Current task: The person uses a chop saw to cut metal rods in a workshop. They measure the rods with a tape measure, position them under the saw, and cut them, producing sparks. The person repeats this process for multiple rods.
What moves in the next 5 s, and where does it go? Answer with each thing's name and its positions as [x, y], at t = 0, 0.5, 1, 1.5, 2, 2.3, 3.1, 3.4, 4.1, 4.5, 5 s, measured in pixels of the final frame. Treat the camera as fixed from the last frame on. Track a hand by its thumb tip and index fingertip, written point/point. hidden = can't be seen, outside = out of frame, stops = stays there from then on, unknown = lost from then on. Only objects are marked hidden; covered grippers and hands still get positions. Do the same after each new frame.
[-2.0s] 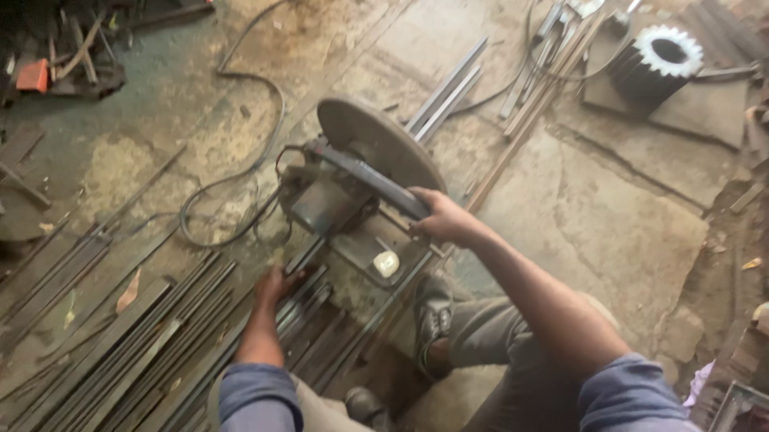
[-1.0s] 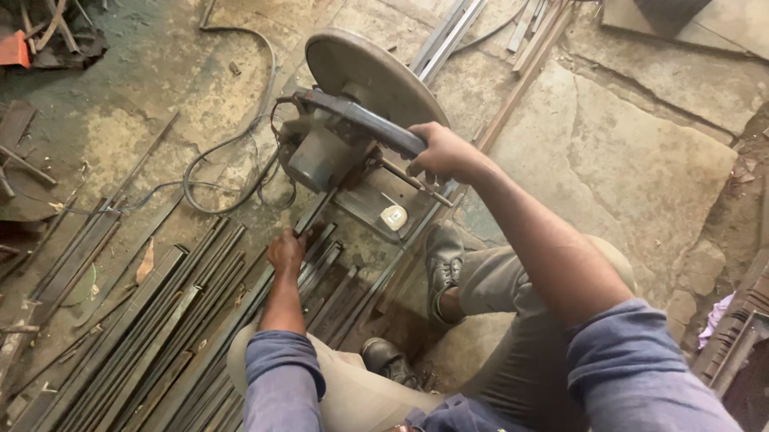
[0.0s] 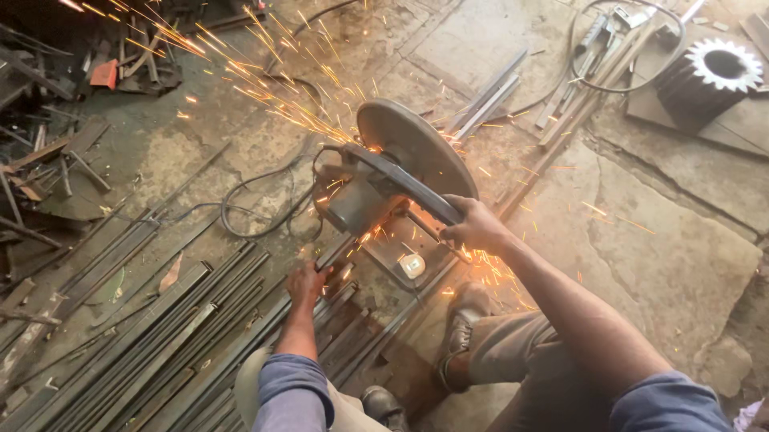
chop saw: [390, 186] [390, 184] [391, 186] [390, 190] [387, 193] [387, 191] [389, 194] [385, 183] [367, 149] [357, 149] [355, 151]
long square metal tube: [315, 270] [314, 268] [316, 268] [314, 272] [315, 270] [313, 272] [312, 274] [308, 273] [322, 273] [313, 273] [294, 301]
left hand: [333, 265]/[316, 262] [332, 264]/[318, 263] [333, 265]/[318, 257] [334, 267]/[317, 263] [332, 267]/[314, 265] [334, 267]/[314, 260] [334, 268]/[314, 264] [333, 268]/[313, 263] [337, 277]/[317, 268] [325, 273]/[307, 265] [265, 319]/[243, 319]
right hand: [442, 236]/[435, 201] [445, 234]/[437, 199] [447, 239]/[443, 200] [452, 246]/[444, 209] [451, 250]/[446, 211] [451, 253]/[446, 214] [454, 259]/[450, 221] [432, 224]/[434, 185] [351, 107]/[366, 96] [335, 88]/[354, 75] [329, 105]/[349, 90]

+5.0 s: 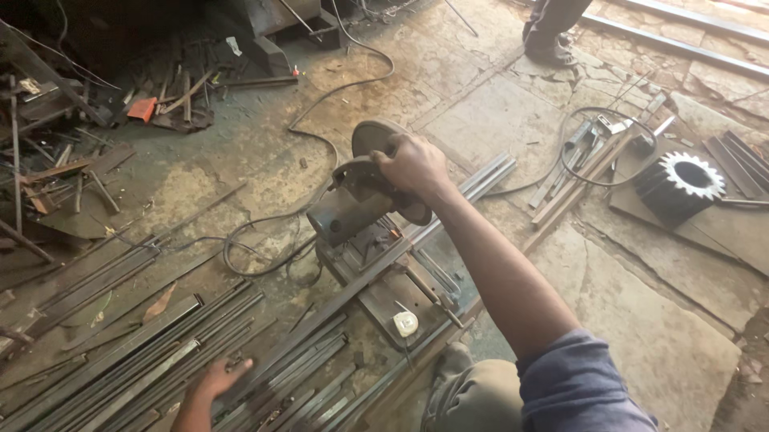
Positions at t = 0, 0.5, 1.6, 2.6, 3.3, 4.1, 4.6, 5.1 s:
long square metal tube: [288, 342] [292, 340] [301, 332] [305, 326] [318, 325] [314, 320] [319, 325] [327, 317]
left hand: [257, 356]/[232, 355] [257, 376]/[228, 377] [314, 341]/[299, 328] [327, 352]/[313, 338] [287, 378]/[267, 343] [284, 367]/[271, 342] [286, 374]/[273, 347] [291, 368]/[281, 343]

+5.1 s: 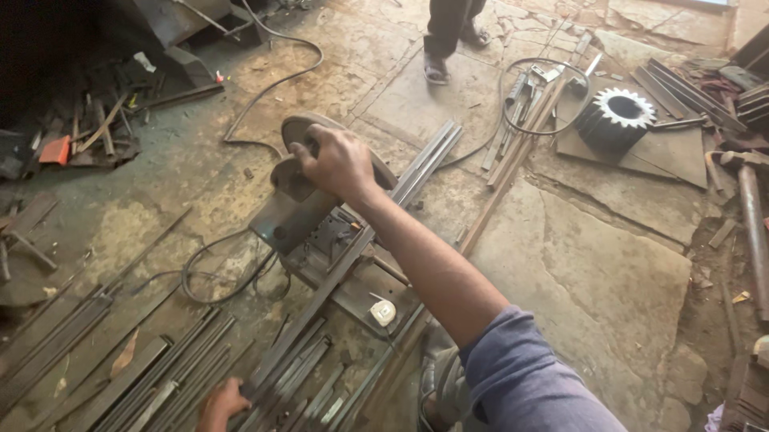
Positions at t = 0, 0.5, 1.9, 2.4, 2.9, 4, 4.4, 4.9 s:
chop saw: [318, 202] [313, 202] [313, 200] [296, 204] stops
long square metal tube: [286, 338] [284, 335] [287, 331] [263, 349] [276, 351] [267, 358] [277, 353] [286, 328]
left hand: [256, 402]/[241, 379] [283, 383]/[268, 361] [291, 377]/[278, 364] [239, 371]/[214, 360] [264, 386]/[237, 380] [249, 397]/[242, 365] [276, 375]/[263, 354] [303, 328]/[281, 315]
right hand: [294, 149]/[308, 139] [301, 172]/[318, 166] [294, 161]/[311, 153] [258, 142]/[271, 131] [247, 136]/[267, 133] [249, 138]/[270, 132] [250, 140]/[273, 136] [262, 148]/[280, 138]

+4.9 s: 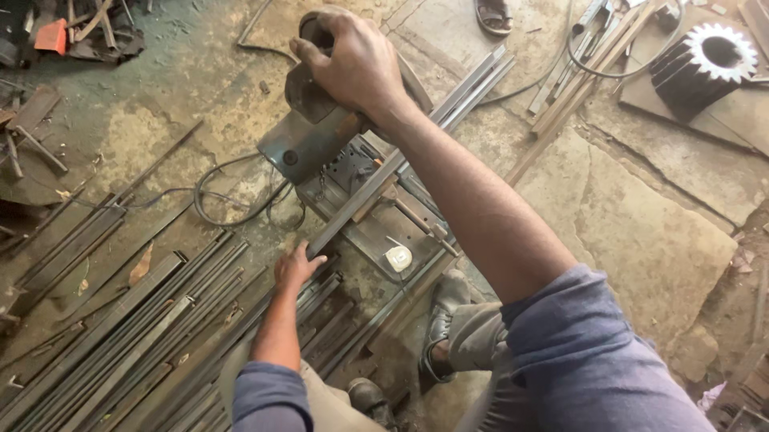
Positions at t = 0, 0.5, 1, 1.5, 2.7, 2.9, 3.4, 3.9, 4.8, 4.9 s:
chop saw: [334, 126] [326, 131] [332, 131] [334, 129] [323, 142] [324, 142] [328, 135] stops
long square metal tube: [306, 256] [289, 269] [309, 254] [314, 251] [304, 258] [294, 278] [292, 266] [298, 259] stops
left hand: [324, 258]/[303, 241] [297, 279]/[278, 280] [324, 254]/[301, 251] [329, 251]/[308, 249] [317, 253]/[289, 235] [318, 278]/[291, 256] [317, 291]/[294, 270] [318, 291]/[296, 272] stops
right hand: [297, 47]/[321, 37] [281, 45]/[307, 33] [279, 43]/[305, 38] [287, 47]/[310, 32] [303, 44]/[308, 29] [308, 57]/[316, 19] [342, 164]/[355, 119] [386, 245]/[389, 212] [381, 274]/[383, 244] [382, 276]/[383, 246]

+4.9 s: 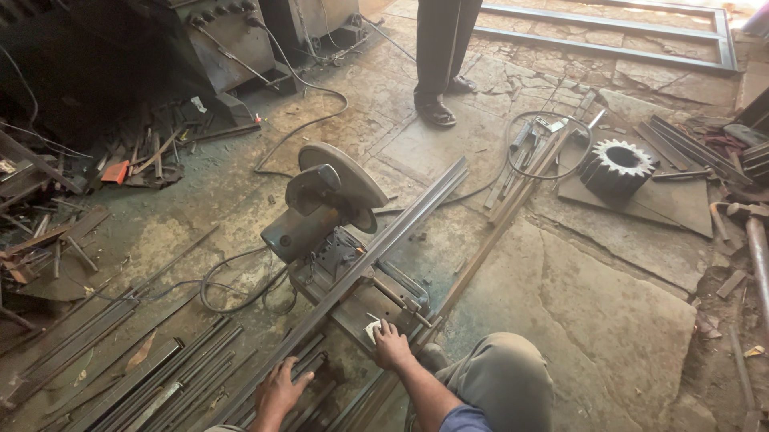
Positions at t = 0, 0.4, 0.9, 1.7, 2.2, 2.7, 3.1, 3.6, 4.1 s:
long square metal tube: [294, 340] [293, 340] [285, 362] [293, 354] stops
white tape measure: [374, 330] [374, 330] [374, 330] [374, 330] [374, 330] [374, 330] [361, 329] [320, 331] [239, 380]
thin white marking stick: [374, 317] [374, 317] [374, 317] [372, 315] [364, 313] [372, 311] [373, 312] [377, 297] [450, 256]
left hand: [312, 373]/[295, 357] [314, 370]/[296, 354] [313, 390]/[295, 373] [362, 373]/[348, 341] [327, 366]/[316, 334] [352, 358]/[337, 334] [375, 340]/[368, 327] [331, 333]/[324, 317] [249, 387]/[241, 388]
right hand: [373, 356]/[374, 326] [377, 352]/[377, 323] [390, 344]/[390, 324] [368, 356]/[375, 334] [378, 339]/[381, 326] [387, 330]/[386, 321] [383, 326]/[378, 323] [388, 290]/[389, 290] [459, 243]/[460, 249]

